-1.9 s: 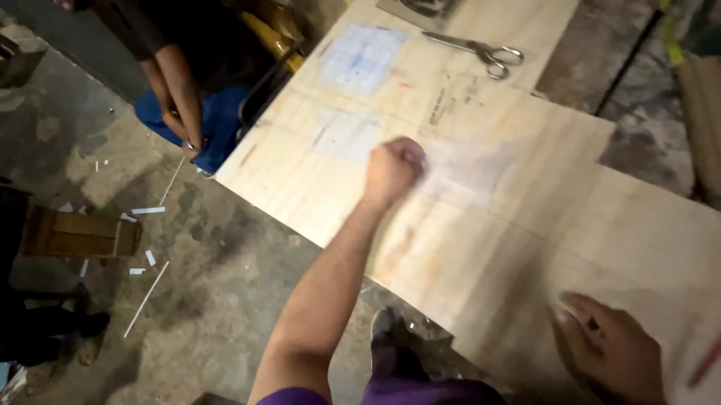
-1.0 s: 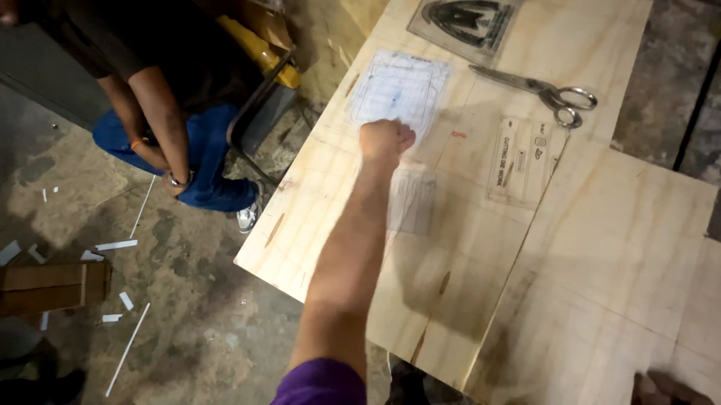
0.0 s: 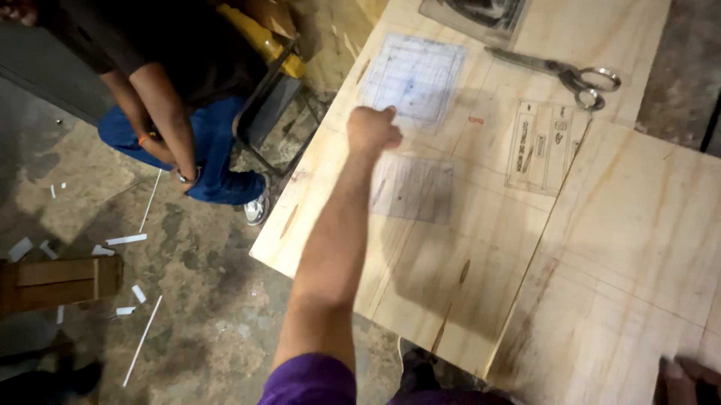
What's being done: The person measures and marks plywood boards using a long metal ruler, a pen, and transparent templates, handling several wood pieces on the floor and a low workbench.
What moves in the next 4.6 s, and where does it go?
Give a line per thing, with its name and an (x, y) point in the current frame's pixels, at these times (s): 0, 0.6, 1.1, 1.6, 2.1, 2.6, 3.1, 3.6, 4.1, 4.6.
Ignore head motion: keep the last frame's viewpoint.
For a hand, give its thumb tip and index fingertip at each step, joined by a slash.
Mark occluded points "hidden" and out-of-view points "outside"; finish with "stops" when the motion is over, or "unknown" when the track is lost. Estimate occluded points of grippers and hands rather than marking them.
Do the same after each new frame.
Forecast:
clear template with slotted line pattern: (411, 188) (435, 194) (720, 365) outside outside outside outside outside outside outside
left hand: (395, 109)/(393, 127) (398, 218)/(392, 183) (527, 311)/(539, 279) (640, 362)/(633, 345) outside outside outside outside outside (670, 311)/(662, 305)
right hand: (650, 344)/(661, 350) (651, 345)/(662, 352) (635, 383)/(623, 340) outside outside outside outside outside outside outside

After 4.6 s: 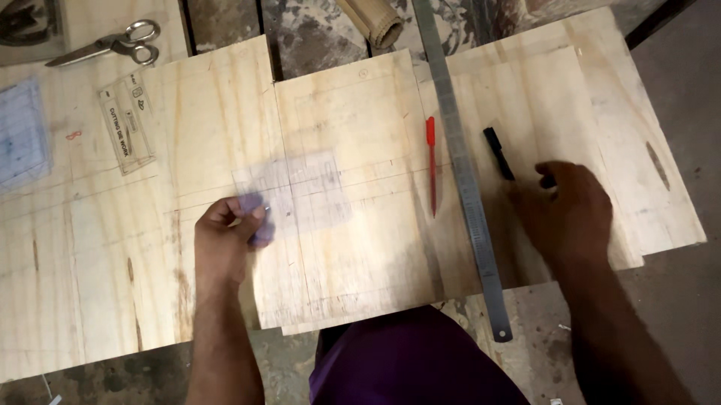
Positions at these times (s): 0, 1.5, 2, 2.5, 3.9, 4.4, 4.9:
clear template printed CUTTING DIE WORK: (127, 124) (127, 124) (127, 124) (127, 124) (155, 114) (161, 108) (122, 92)
long metal ruler: (458, 152) (459, 147) (512, 158) (420, 155) (392, 166) stops
black marker pen: (504, 166) (271, 189) (204, 209) (208, 210) (257, 200) stops
left hand: (260, 209)/(256, 209) (291, 211)/(277, 203) (235, 232)/(211, 233) (233, 232)/(210, 232) (170, 150)/(163, 142) (183, 149)/(159, 115) (110, 126)/(102, 115)
right hand: (512, 190)/(539, 171) (482, 268)/(505, 243) (591, 273)/(595, 256) (490, 288)/(519, 274) unknown

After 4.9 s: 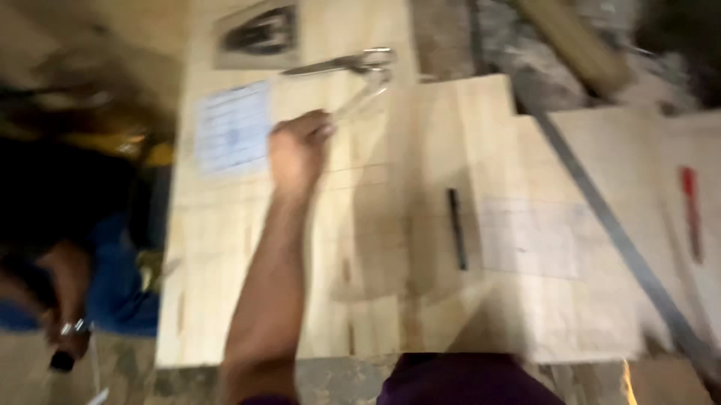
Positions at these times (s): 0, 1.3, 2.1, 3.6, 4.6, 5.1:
clear template printed CUTTING DIE WORK: (355, 104) outside outside outside outside outside
long metal ruler: (608, 225) (608, 225) (608, 225) (608, 225) (608, 225) (623, 238)
left hand: (332, 132)/(330, 121) outside outside outside outside/(708, 349) outside

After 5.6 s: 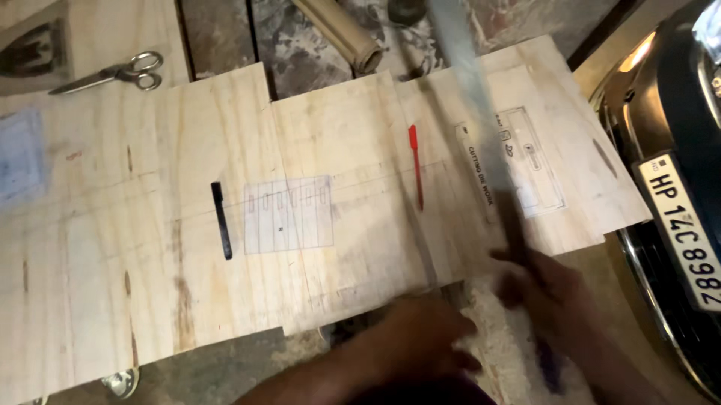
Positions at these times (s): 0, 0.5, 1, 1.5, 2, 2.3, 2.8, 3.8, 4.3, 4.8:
long metal ruler: (501, 186) (552, 221) (536, 241) (530, 236) stops
left hand: (472, 361)/(463, 333) (488, 107)/(474, 76) (484, 99)/(480, 79) (481, 95)/(476, 79) (485, 95)/(476, 81) (477, 93)/(478, 84) (477, 86)/(477, 86) (485, 87)/(473, 80) (490, 92)/(474, 78) (470, 82)/(475, 80)
right hand: (512, 268)/(499, 253) (577, 297)/(580, 324) (559, 309)/(560, 333) (557, 310)/(565, 342) (556, 311)/(562, 340) (556, 311)/(559, 337) (551, 312)/(556, 342) (553, 307)/(557, 332) stops

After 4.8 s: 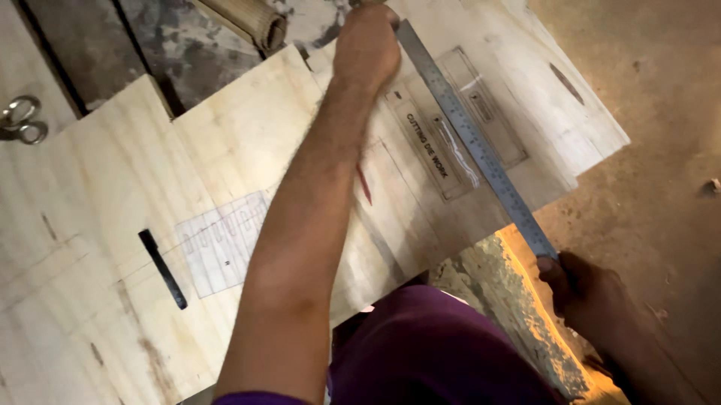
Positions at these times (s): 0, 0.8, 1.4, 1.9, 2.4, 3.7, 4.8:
long metal ruler: (499, 183) (503, 185) (507, 188) (511, 189) (511, 190) (378, 189) (407, 220)
red pen: (364, 182) (364, 182) (364, 182) (364, 182) (364, 182) (364, 182) (520, 228)
left hand: (391, 32)/(396, 26) (387, 33)/(396, 28) (380, 39)/(403, 29) (380, 39)/(398, 33) (377, 34)/(398, 13) (263, 214)/(253, 197) (406, 245)/(354, 143)
right hand: (539, 262)/(552, 284) (544, 261)/(557, 284) (545, 261)/(558, 271) (547, 259)/(556, 276) (550, 259)/(561, 285) (410, 270)/(424, 241) (496, 221)/(495, 227)

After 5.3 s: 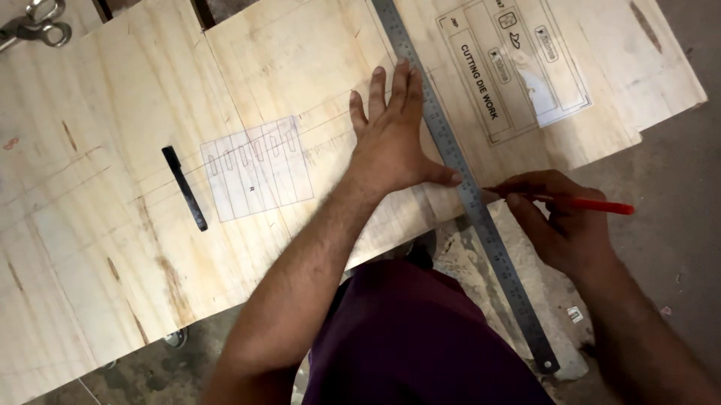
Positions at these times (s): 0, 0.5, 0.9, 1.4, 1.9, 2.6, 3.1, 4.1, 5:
long metal ruler: (456, 169) (458, 168) (455, 168) (458, 166) (457, 166) (445, 151) (448, 148) (464, 158) (483, 128)
red pen: (560, 200) (553, 207) (543, 217) (539, 211) (474, 89) (438, 3) (445, 10) (533, 257) (576, 274)
left hand: (454, 189)/(412, 70) (454, 188)/(412, 69) (455, 189)/(413, 69) (455, 187)/(416, 68) (454, 184)/(416, 69) (449, 187)/(418, 71) (450, 186)/(420, 69) (477, 195)/(422, 94) (468, 224)/(448, 143)
right hand: (512, 197)/(510, 183) (503, 198)/(503, 185) (499, 203)/(499, 192) (497, 206)/(499, 191) (446, 102)/(455, 102) outside outside (508, 266)/(530, 237) (568, 274)/(556, 264)

